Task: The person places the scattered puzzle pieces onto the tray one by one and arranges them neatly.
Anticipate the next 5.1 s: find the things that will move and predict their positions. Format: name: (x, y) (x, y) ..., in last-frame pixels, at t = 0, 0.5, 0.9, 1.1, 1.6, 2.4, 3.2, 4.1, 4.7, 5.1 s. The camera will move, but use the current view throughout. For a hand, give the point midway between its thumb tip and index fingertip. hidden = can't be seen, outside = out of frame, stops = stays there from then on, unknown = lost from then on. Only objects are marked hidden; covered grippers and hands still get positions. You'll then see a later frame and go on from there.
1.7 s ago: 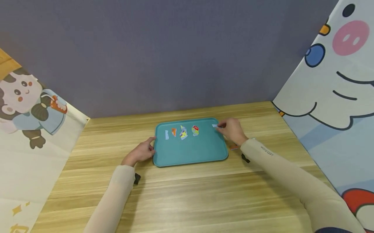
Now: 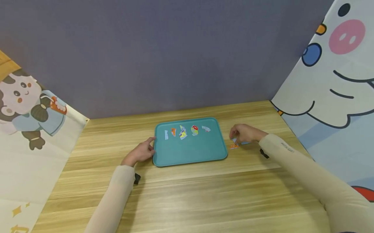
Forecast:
light blue triangular puzzle piece: (235, 140) (236, 143) (235, 138) (231, 137) (209, 140) (178, 147) stops
right hand: (235, 141) (237, 145) (237, 140) (233, 137) (211, 143) (180, 150) (181, 150) (208, 138) (232, 139) (247, 142)

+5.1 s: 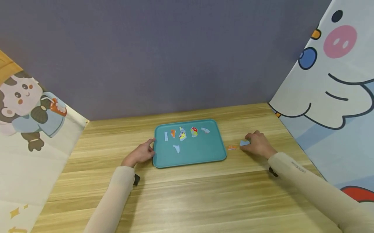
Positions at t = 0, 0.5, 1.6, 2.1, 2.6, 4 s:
long blue puzzle piece with yellow-green tip: (245, 143) (245, 142) (242, 143) (243, 144) (243, 143) (204, 140)
right hand: (246, 143) (248, 143) (242, 143) (243, 145) (243, 145) (206, 145)

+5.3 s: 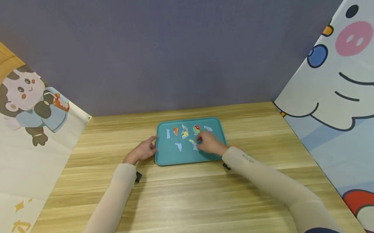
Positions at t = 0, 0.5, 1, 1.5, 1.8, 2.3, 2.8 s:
right hand: (198, 144) (216, 136) (232, 138) (234, 147) stops

